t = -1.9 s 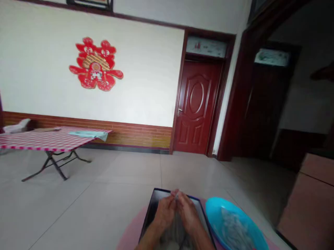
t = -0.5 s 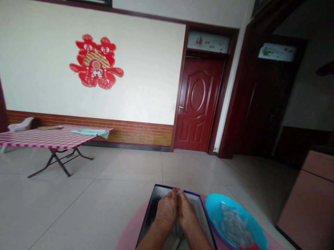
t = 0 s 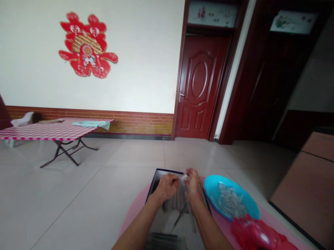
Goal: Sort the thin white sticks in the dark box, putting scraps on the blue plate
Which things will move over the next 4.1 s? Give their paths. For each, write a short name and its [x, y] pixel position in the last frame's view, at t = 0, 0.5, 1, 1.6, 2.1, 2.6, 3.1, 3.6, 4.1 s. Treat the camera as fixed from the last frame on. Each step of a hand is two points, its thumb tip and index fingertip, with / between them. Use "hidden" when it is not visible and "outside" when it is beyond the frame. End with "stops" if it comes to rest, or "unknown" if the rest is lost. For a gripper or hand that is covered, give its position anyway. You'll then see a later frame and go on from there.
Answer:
thin black pen refill: [180, 215] [180, 215] [180, 215] [180, 215] [180, 215] [180, 215] [180, 215] [183, 217] [169, 177]
left hand: [176, 183]/[180, 186] [170, 232]/[177, 239] [171, 234]/[177, 239] [183, 233]/[183, 232] [172, 178]/[174, 181] [170, 179]/[172, 174] [181, 205]/[177, 207] [181, 212]/[178, 212] [167, 181]/[167, 183]

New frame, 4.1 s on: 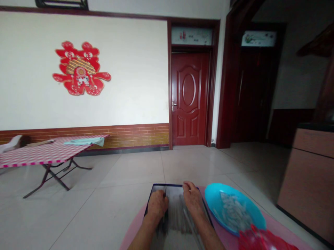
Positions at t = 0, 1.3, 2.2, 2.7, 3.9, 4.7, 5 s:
translucent white pen barrel: hidden [181, 199] [173, 190] [166, 185] [156, 181] [167, 188] [170, 191]
left hand: [165, 197]/[166, 199] [174, 200]/[177, 194] [171, 182]/[172, 183] [167, 182]/[166, 177] [156, 182]/[156, 177] [163, 188]/[164, 177] [171, 191]/[174, 189]

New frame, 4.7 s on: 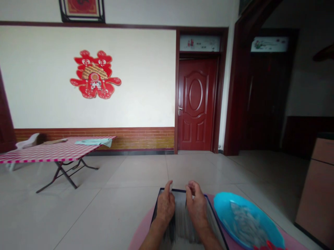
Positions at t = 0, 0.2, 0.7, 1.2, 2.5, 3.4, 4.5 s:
translucent white pen barrel: [174, 193] [178, 196] [181, 201] [183, 198] hidden hidden hidden
left hand: [170, 192]/[171, 181] [179, 197]/[182, 195] [184, 201]/[188, 201] [183, 201]/[188, 195] [174, 194]/[178, 187] [174, 197]/[178, 190] [174, 197]/[178, 191]
right hand: [188, 187]/[188, 184] [201, 184]/[205, 180] [203, 184]/[206, 181] [197, 185]/[198, 182] [191, 208]/[187, 203] [193, 208]/[189, 202] [192, 207]/[189, 209]

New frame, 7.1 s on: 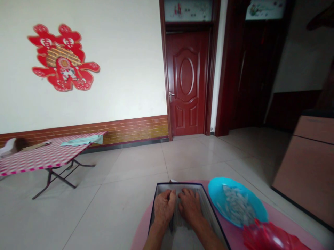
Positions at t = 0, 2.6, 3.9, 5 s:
left hand: [173, 190]/[174, 203] [164, 187]/[164, 180] [174, 193]/[176, 190] [172, 192]/[174, 186]

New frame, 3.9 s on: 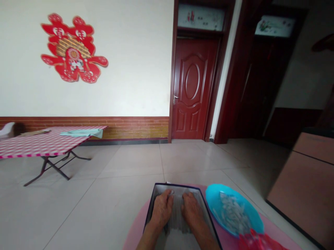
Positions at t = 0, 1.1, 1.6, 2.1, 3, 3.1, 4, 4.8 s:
right hand: [187, 204]/[182, 197] [230, 206]/[225, 208] [220, 211]/[216, 210] unknown

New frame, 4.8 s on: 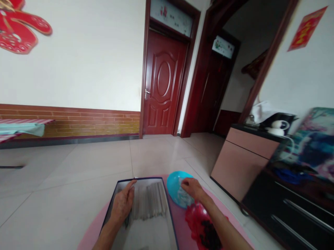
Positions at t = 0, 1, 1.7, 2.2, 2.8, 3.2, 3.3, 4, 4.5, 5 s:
left hand: [133, 188]/[136, 181] [135, 187]/[138, 180] [137, 186]/[141, 181] [137, 189]/[142, 181] [136, 188]/[140, 184] [136, 188]/[140, 183] [135, 188]/[139, 183] [136, 188]/[140, 185] stops

